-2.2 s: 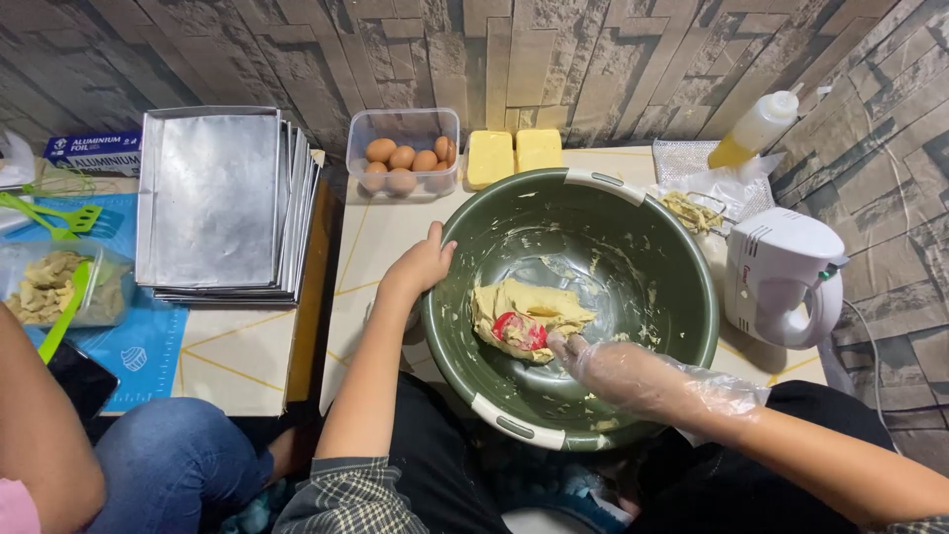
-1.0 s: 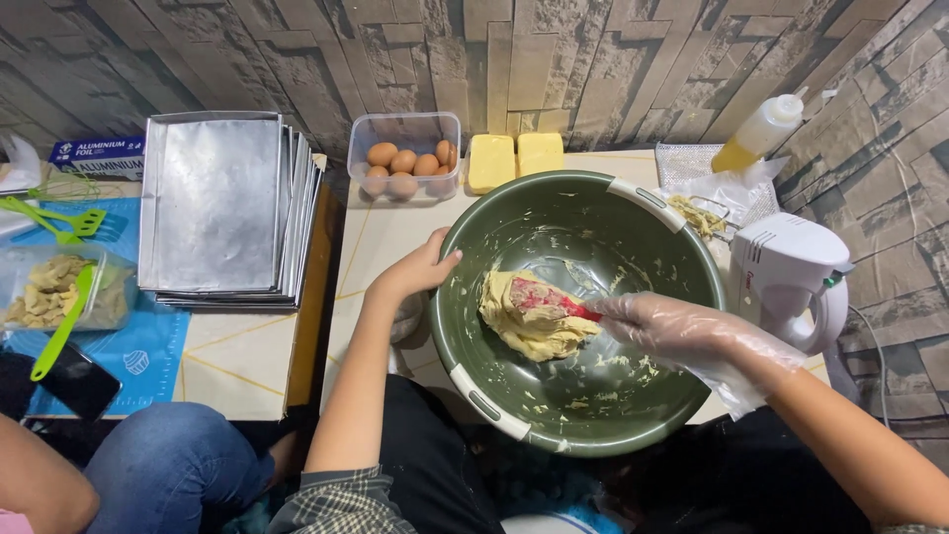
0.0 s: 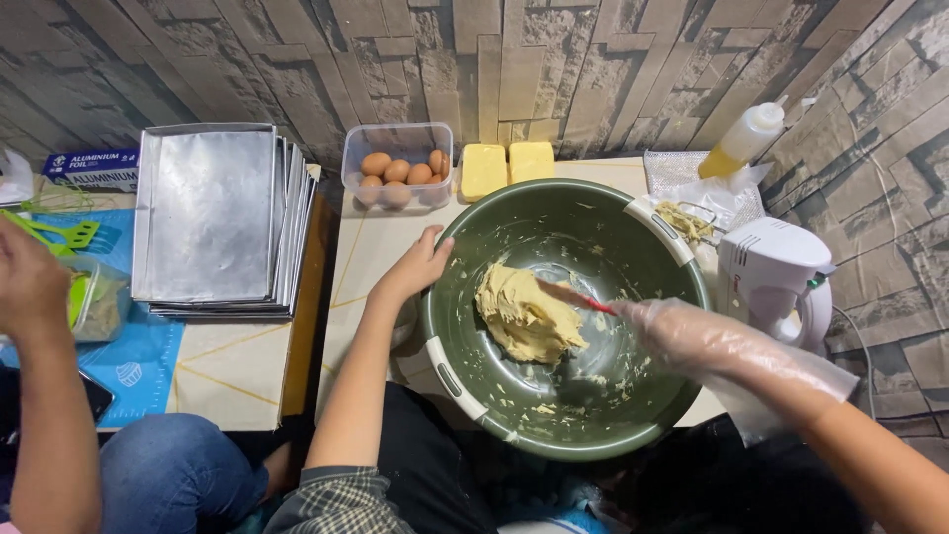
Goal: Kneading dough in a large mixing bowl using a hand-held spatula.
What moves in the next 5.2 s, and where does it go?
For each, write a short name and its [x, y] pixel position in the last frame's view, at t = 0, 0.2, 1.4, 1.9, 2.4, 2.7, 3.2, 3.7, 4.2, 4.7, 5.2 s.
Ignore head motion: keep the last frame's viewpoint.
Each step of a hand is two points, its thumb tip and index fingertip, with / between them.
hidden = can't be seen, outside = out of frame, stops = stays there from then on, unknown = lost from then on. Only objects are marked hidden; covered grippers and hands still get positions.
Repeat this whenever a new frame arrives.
red spatula: [593, 304] [582, 267] [540, 248] [529, 314] [570, 351] [591, 358] [616, 340] [587, 314] [581, 284] [577, 275] [559, 302]
lump of pale yellow dough: [528, 314] [524, 313] [522, 318] [518, 328] [530, 331] [535, 332] [538, 332] [538, 332] [539, 325] stops
left hand: [450, 237]/[441, 227] [447, 246]/[440, 244] [447, 248]/[440, 228] [463, 245]/[476, 216] [462, 247]/[475, 216] [462, 249]/[476, 218] [464, 248]/[477, 216] [463, 248]/[476, 218] [464, 247]/[463, 223] stops
right hand: [627, 314]/[614, 327] [617, 293]/[616, 297] [537, 270]/[530, 275] [573, 337]/[558, 330] [611, 376]/[605, 366] [668, 377]/[638, 385] [708, 340]/[698, 349] [631, 342]/[642, 342] [601, 315]/[598, 316] [641, 303]/[638, 293] [627, 345]/[625, 347]

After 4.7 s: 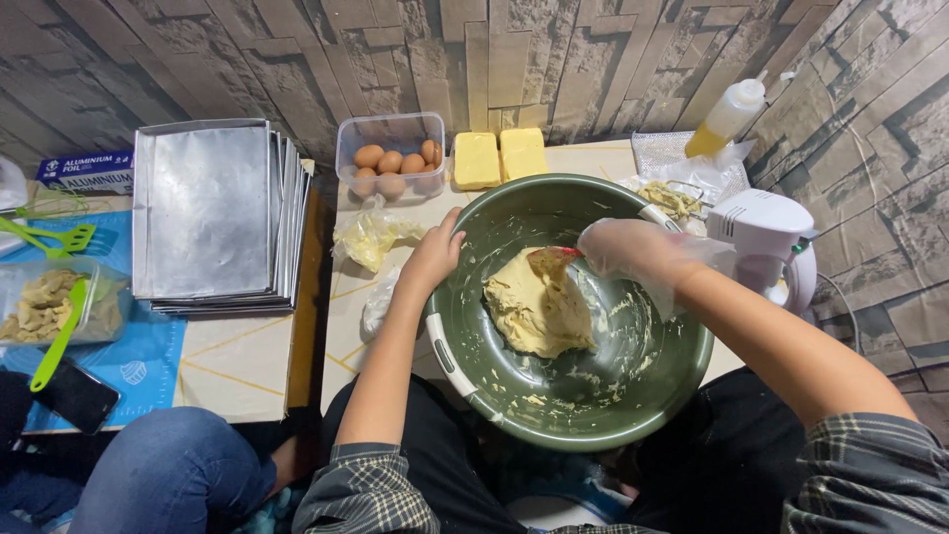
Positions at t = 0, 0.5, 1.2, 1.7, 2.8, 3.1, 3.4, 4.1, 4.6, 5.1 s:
red spatula: [572, 252] [556, 282] [532, 327] [534, 339] [566, 314] [592, 329] [638, 328] [652, 272] [588, 309] [586, 260]
right hand: [635, 276]/[631, 266] [623, 320]/[622, 323] [595, 336]/[585, 351] [603, 337]/[581, 353] [596, 351]/[577, 329] [640, 346]/[604, 325] [698, 317]/[679, 327] [755, 297]/[702, 283] [646, 327]/[617, 304] [643, 238]/[623, 255]

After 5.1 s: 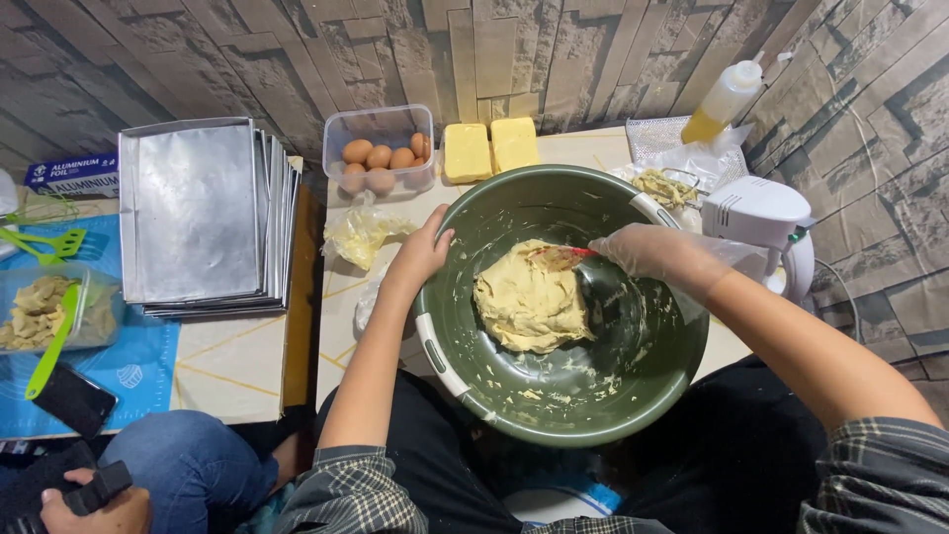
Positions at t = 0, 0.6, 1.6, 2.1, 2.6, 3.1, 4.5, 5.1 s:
red spatula: [580, 252] [600, 268] [560, 265] [573, 260] [628, 326] [624, 335] [563, 305] [565, 267]
right hand: [637, 229]/[618, 246] [696, 284]/[679, 287] [589, 256]/[599, 262] [629, 252]/[629, 255] [697, 328]/[641, 307] [682, 336]/[659, 331] [605, 301]/[610, 306] [584, 275]/[585, 279]

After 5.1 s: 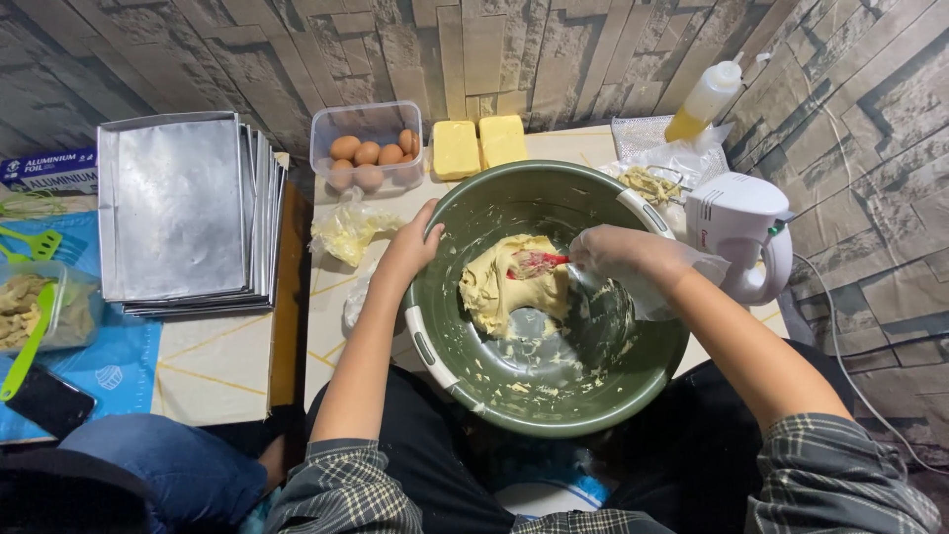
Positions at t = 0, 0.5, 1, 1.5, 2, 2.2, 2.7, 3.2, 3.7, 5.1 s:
red spatula: [553, 260] [584, 248] [560, 222] [541, 302] [576, 285] [579, 283] [551, 345] [527, 328] [530, 282] [530, 306]
right hand: [573, 267]/[573, 271] [606, 239]/[603, 243] [592, 248]/[593, 236] [583, 336]/[577, 332] [622, 294]/[621, 305] [639, 302]/[634, 310] [595, 348]/[589, 355] [570, 345]/[568, 349] [564, 298]/[566, 301] [572, 306]/[570, 306]

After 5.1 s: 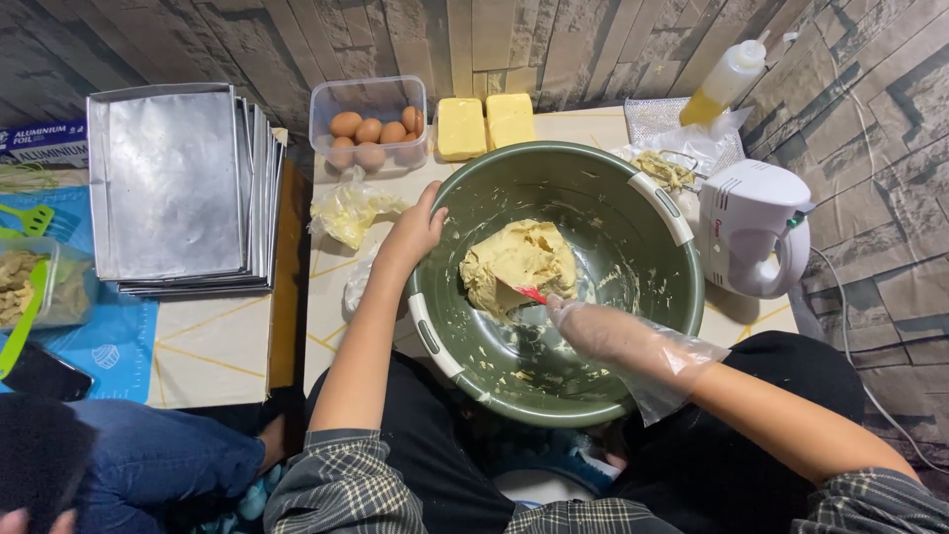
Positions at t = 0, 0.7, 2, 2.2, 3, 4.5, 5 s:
red spatula: [537, 297] [565, 272] [608, 233] [601, 240] [549, 305] [548, 270] [539, 305]
right hand: [581, 299]/[578, 297] [588, 287]/[568, 295] [662, 272]/[642, 261] [637, 264]/[637, 257] [548, 316]/[545, 323] [578, 293]/[560, 282] [578, 319]/[563, 313]

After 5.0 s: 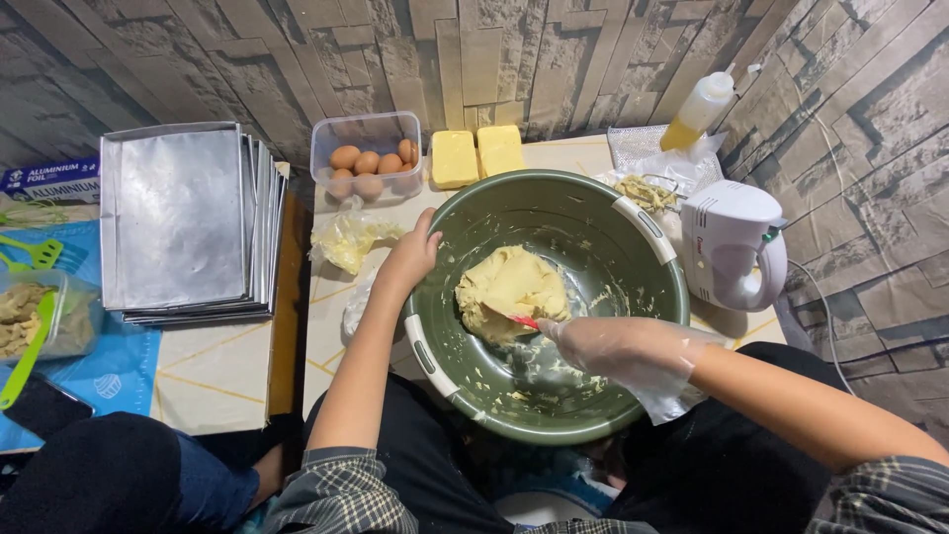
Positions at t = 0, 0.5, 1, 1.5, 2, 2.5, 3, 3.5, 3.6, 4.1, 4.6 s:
red spatula: [529, 322] [555, 348] [552, 296] [551, 340] [555, 248] [526, 323] [623, 320] [551, 320] [564, 325] [636, 310] [568, 313]
right hand: [566, 334]/[553, 329] [582, 365]/[576, 364] [576, 313]/[575, 317] [607, 353]/[575, 336] [584, 281]/[579, 283] [546, 336]/[565, 351] [647, 314]/[660, 319] [598, 332]/[585, 329] [609, 339]/[599, 338] [707, 314]/[692, 320] [652, 351]/[648, 376]

